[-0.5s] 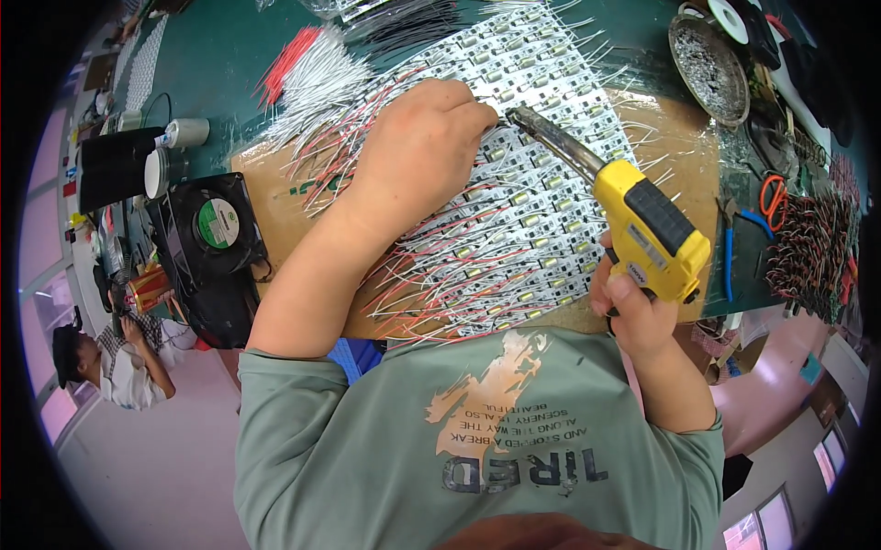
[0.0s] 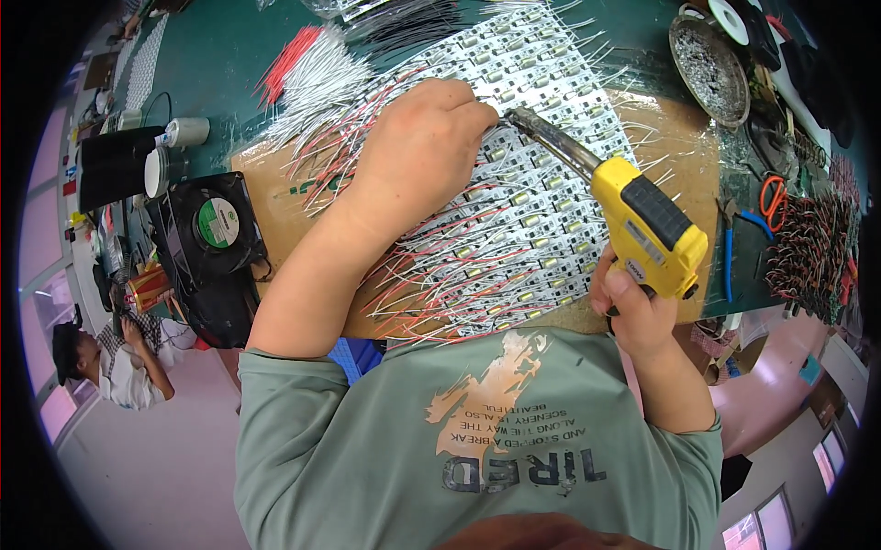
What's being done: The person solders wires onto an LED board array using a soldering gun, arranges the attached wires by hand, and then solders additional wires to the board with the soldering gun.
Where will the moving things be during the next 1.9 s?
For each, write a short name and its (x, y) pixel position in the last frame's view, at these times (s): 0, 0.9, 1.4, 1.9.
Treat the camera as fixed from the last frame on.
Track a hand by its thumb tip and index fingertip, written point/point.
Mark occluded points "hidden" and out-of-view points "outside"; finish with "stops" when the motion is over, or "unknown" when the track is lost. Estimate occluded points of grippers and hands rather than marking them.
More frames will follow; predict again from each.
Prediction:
yellow soldering gun: (635, 217) (650, 266) (646, 255) (645, 250)
left hand: (477, 126)/(487, 119) (484, 153)/(502, 143) stops
right hand: (609, 275)/(605, 231) (614, 328)/(611, 310) (610, 311)/(609, 257) (612, 304)/(610, 257)

